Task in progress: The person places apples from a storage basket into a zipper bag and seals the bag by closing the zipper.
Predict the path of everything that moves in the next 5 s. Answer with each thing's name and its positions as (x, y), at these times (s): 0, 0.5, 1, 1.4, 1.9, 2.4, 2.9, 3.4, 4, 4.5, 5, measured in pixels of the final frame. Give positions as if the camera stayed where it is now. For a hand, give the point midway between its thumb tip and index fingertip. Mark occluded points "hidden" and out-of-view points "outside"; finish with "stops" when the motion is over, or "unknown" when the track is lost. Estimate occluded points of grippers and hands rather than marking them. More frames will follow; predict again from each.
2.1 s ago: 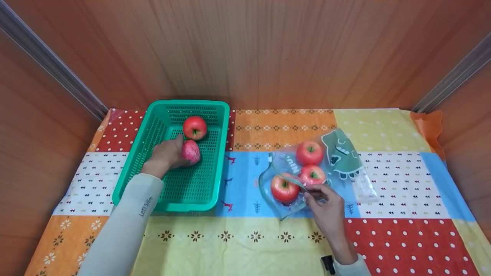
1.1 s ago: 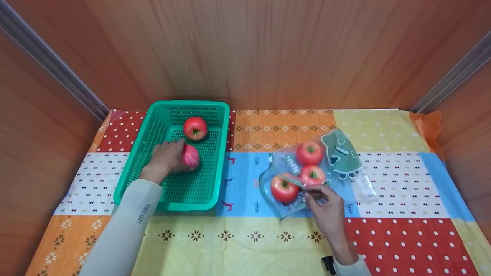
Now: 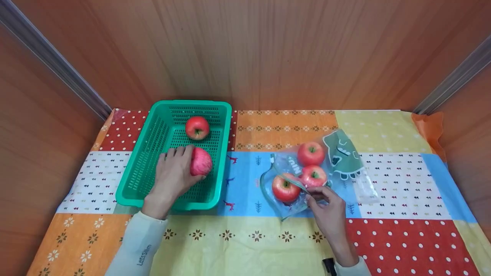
pinkish-red streaked apple: (199, 162) (205, 164) (219, 168) (239, 179) (254, 189) (260, 191) (262, 192) (262, 191) (265, 191) (270, 189) (278, 189)
left hand: (195, 162) (201, 164) (216, 170) (236, 180) (252, 191) (257, 192) (260, 192) (261, 191) (264, 191) (270, 189) (276, 189)
right hand: (303, 193) (303, 193) (302, 193) (303, 193) (303, 194) (303, 194) (302, 194) (302, 195) (299, 193) (298, 191) (295, 187)

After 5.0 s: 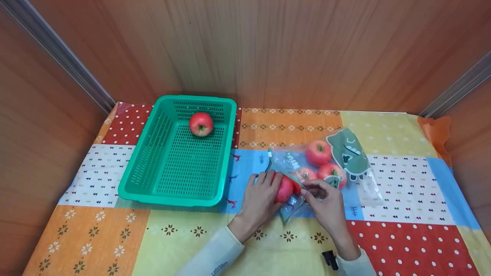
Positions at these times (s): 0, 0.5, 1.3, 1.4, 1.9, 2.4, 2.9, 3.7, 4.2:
pinkish-red streaked apple: (282, 189) (287, 185) (289, 171) (290, 171) (288, 175) stops
left hand: (280, 189) (285, 186) (285, 171) (285, 170) (285, 175) (277, 178) (262, 172) (233, 155) (215, 143)
right hand: (299, 187) (297, 181) (289, 174) (290, 173) (293, 176) (294, 179) stops

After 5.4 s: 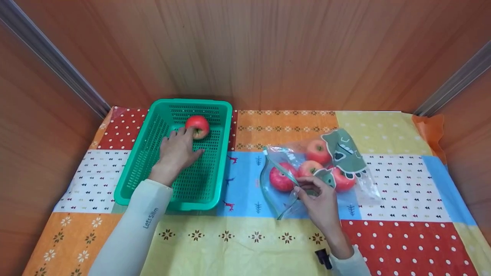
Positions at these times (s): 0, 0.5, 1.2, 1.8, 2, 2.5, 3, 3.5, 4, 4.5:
red apple: (197, 127) (197, 127) (198, 127) (202, 130) (206, 132) (209, 136) (209, 138) (209, 141) (206, 143) (207, 138)
left hand: (196, 140) (189, 134) (192, 130) (196, 129) (197, 130) (203, 135) (204, 138) (205, 141) (202, 145) (201, 141)

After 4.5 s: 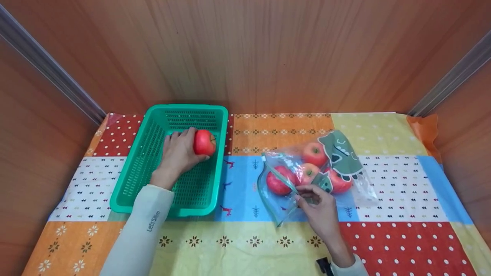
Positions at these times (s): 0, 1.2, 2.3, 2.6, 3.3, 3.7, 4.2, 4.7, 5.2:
red apple: (203, 143) (214, 151) (244, 180) (249, 187) (258, 192) (264, 193) (271, 195) (279, 195) (283, 195)
left hand: (198, 146) (209, 154) (239, 181) (245, 188) (254, 193) (259, 193) (266, 196) (273, 196) (279, 193)

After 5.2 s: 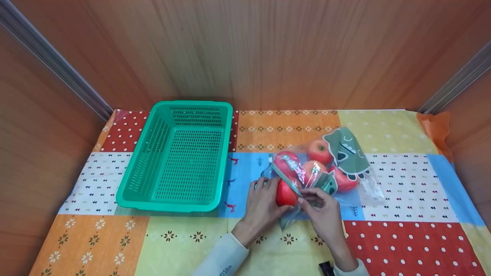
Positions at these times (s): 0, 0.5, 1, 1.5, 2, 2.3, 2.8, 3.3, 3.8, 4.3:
left hand: (283, 191) (287, 190) (284, 193) (284, 194) (285, 196) (285, 196) (280, 195) (265, 171) (267, 160) (266, 156)

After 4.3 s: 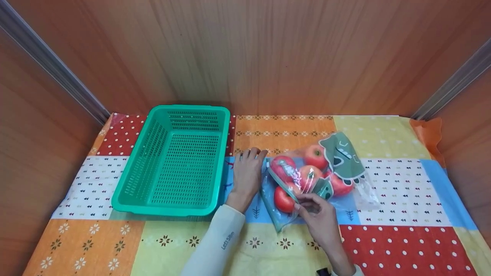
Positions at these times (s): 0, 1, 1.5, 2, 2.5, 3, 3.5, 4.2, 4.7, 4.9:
left hand: (263, 161) (277, 158) (270, 159) (268, 163) (265, 163) (263, 162) stops
right hand: (293, 200) (292, 201) (292, 201) (292, 201) (292, 202) (294, 201) (291, 203) (290, 226) stops

